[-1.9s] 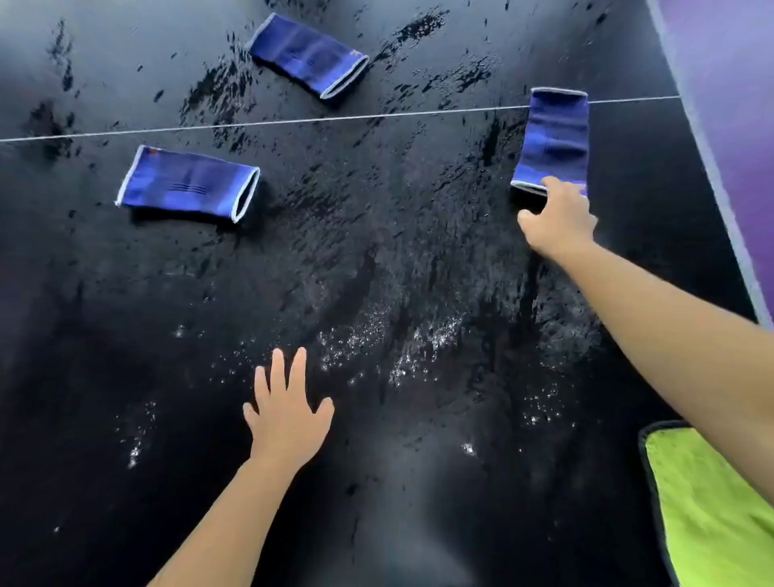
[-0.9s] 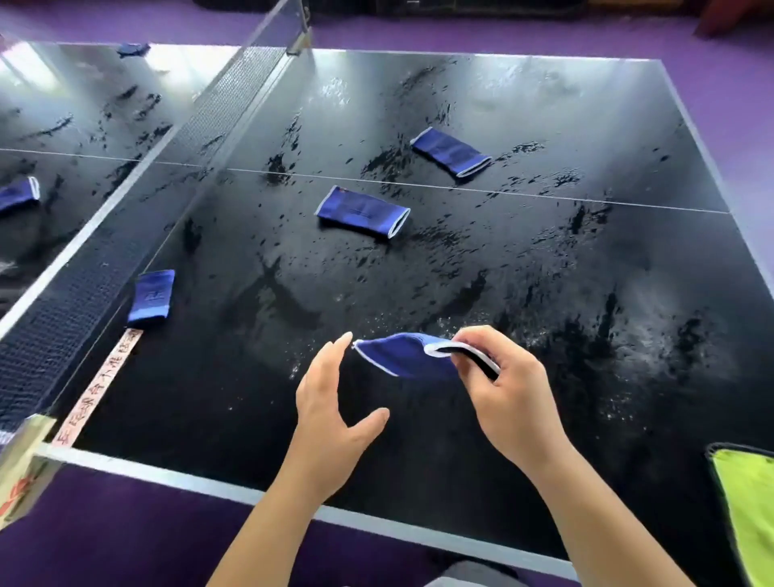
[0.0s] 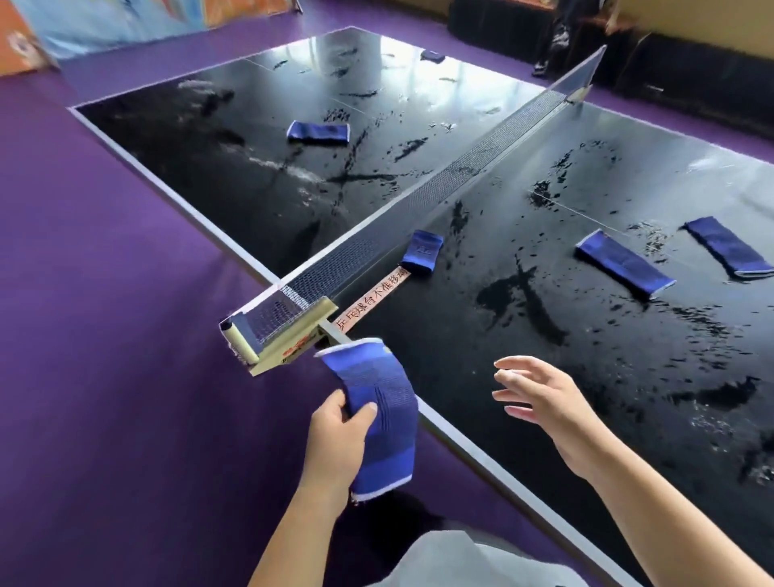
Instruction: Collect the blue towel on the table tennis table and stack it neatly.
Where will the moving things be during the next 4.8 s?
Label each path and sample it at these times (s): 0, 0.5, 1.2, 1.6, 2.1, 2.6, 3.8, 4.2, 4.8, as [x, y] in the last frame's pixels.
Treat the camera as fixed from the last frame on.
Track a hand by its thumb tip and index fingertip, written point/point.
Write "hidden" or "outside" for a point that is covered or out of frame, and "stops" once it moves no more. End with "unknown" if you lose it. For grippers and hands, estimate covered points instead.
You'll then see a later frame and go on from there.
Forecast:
blue sleeve with white trim: [380, 415] [323, 262] [314, 231] [323, 276] [325, 300] [407, 336] [746, 476] outside [763, 423]
short blue wristband with logo: [423, 251] [422, 246] [425, 257] [396, 292] [363, 335] [448, 363] [761, 517] outside outside
left hand: [372, 407]/[378, 400] [308, 271]/[314, 245] [304, 227]/[316, 207] [320, 267]/[338, 241] [340, 293]/[356, 284] [430, 311]/[435, 316] [658, 362]/[662, 363] [659, 323]/[650, 306] [669, 293]/[672, 279]
right hand: [499, 376]/[492, 370] [415, 252]/[436, 254] [424, 249]/[428, 244] [381, 299]/[387, 279] [349, 331]/[366, 318] [455, 364]/[487, 338] outside outside outside

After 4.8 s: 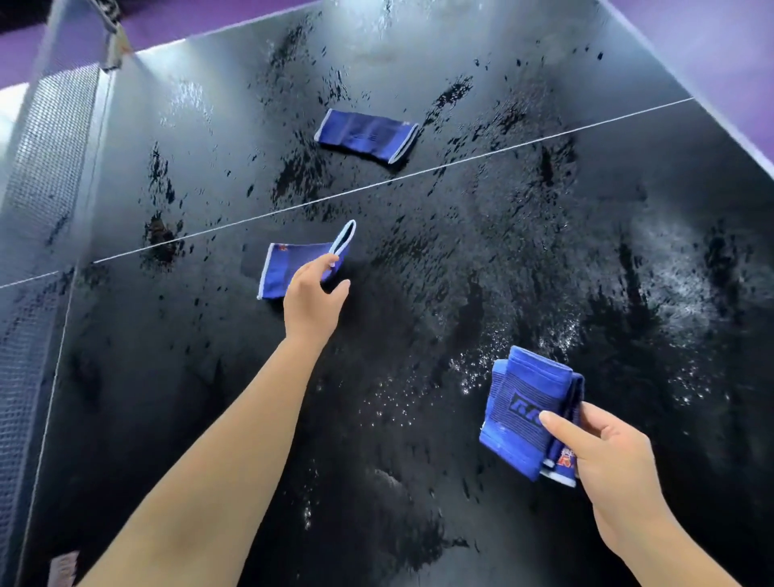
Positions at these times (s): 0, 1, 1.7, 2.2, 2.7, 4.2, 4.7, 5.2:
blue sleeve with white trim: [497, 405] outside outside hidden hidden hidden hidden hidden
short blue wristband with logo: [532, 410] outside hidden outside outside [712, 72] [636, 100] [661, 116]
blue sleeve with white trim: [302, 265] outside outside outside hidden hidden hidden hidden
blue sleeve with white trim: [366, 136] [366, 136] [366, 136] [366, 136] [366, 136] [366, 136] [366, 136] [397, 150]
left hand: [342, 283]/[331, 261] outside outside outside outside [737, 89]/[712, 92] [665, 101]/[647, 114] [694, 109]/[675, 131]
right hand: [544, 420]/[541, 404] outside unknown

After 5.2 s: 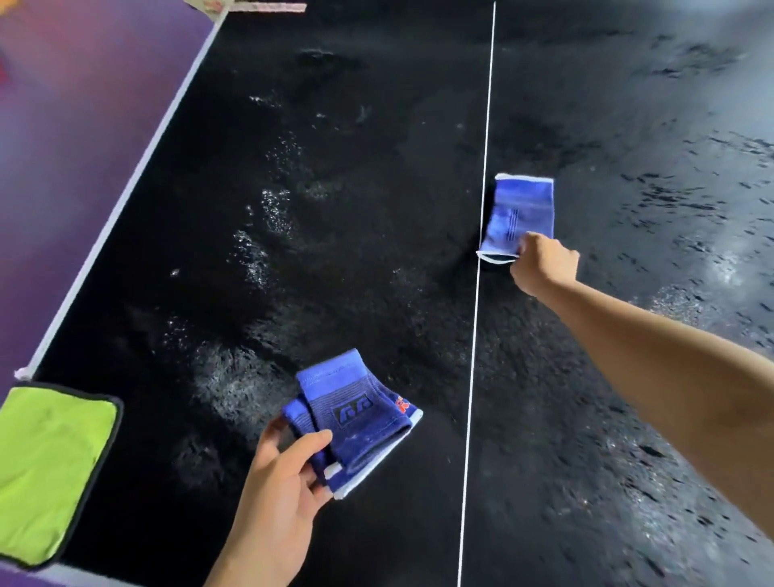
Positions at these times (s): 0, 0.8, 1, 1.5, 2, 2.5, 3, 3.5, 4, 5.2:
short blue wristband with logo: [352, 409] outside outside outside outside outside outside outside outside outside
blue sleeve with white trim: [519, 219] outside outside outside outside outside hidden hidden hidden hidden
left hand: [332, 440]/[322, 403] outside outside outside outside outside outside outside outside outside
right hand: [535, 265]/[526, 259] outside unknown

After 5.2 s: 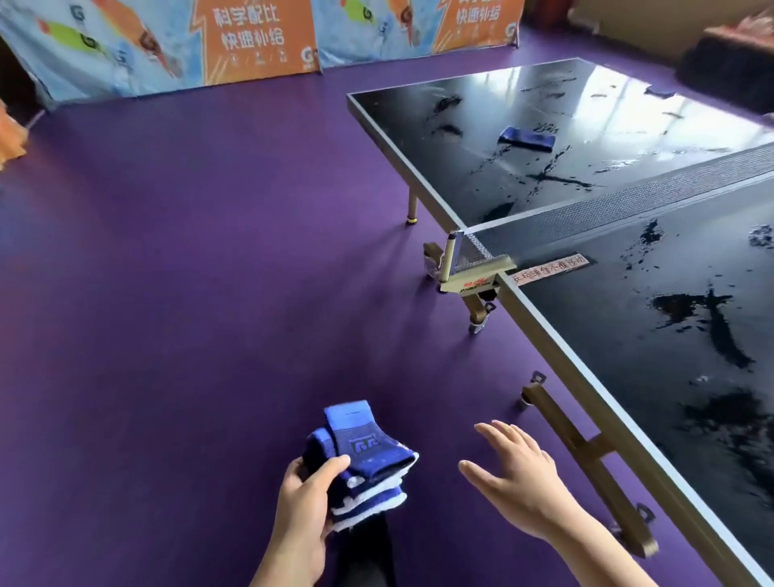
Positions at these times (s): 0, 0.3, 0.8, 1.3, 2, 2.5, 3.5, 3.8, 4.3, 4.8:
short blue wristband with logo: [365, 441] [337, 256] [327, 149] [360, 106] [438, 98] [445, 105] [347, 44] [328, 42] [310, 37] [331, 37]
blue sleeve with white trim: [527, 139] [527, 139] [527, 139] [527, 139] [527, 139] [526, 137] [356, 33] hidden hidden hidden
left hand: [347, 461]/[336, 452] [321, 266]/[314, 264] [314, 151]/[309, 150] [350, 105]/[348, 106] [430, 94]/[431, 95] [437, 102]/[437, 105] [343, 45]/[352, 39] [325, 44]/[331, 39] [304, 32]/[308, 35] [324, 36]/[324, 37]
right hand: [462, 455]/[477, 414] [399, 279]/[417, 260] [363, 168]/[376, 165] [383, 129]/[398, 132] [505, 122]/[525, 130] [524, 137]/[529, 141] [353, 29]/[357, 39] [331, 27]/[335, 37] [312, 35]/[313, 37] [341, 38]/[352, 42]

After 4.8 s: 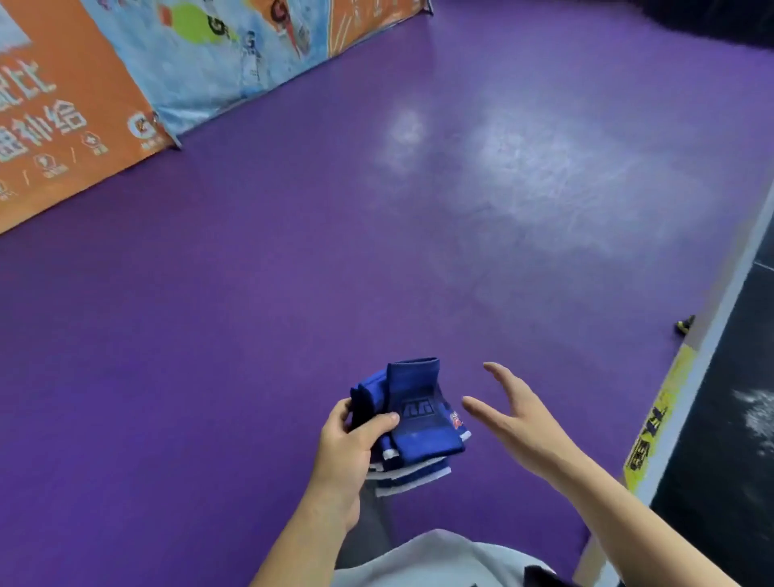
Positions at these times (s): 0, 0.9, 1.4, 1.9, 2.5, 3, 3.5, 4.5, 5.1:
short blue wristband with logo: [420, 409] [619, 162] [745, 133] outside outside outside outside outside hidden
left hand: [394, 422]/[382, 406] [604, 155]/[597, 157] [731, 126]/[724, 127] outside outside outside outside outside outside
right hand: [464, 398]/[479, 360] [676, 198]/[706, 207] outside outside outside outside outside outside outside

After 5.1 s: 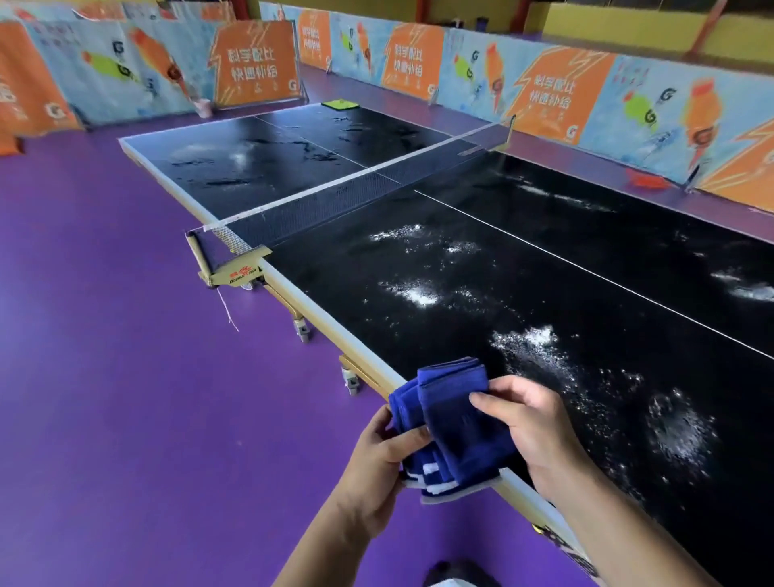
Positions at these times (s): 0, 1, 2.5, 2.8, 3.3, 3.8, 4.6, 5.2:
short blue wristband with logo: [466, 421] [183, 311] outside outside [33, 102] [77, 79] [208, 64] [271, 63]
left hand: [441, 438]/[432, 405] [160, 313]/[168, 306] outside outside [23, 100]/[36, 111] [73, 82]/[78, 83] [203, 62]/[208, 71] [268, 62]/[269, 67]
right hand: [470, 400]/[473, 398] [190, 304]/[193, 305] [17, 138]/[34, 136] [8, 126]/[28, 126] [57, 114]/[77, 116] [89, 79]/[104, 81] [204, 82]/[214, 87] [269, 71]/[277, 77]

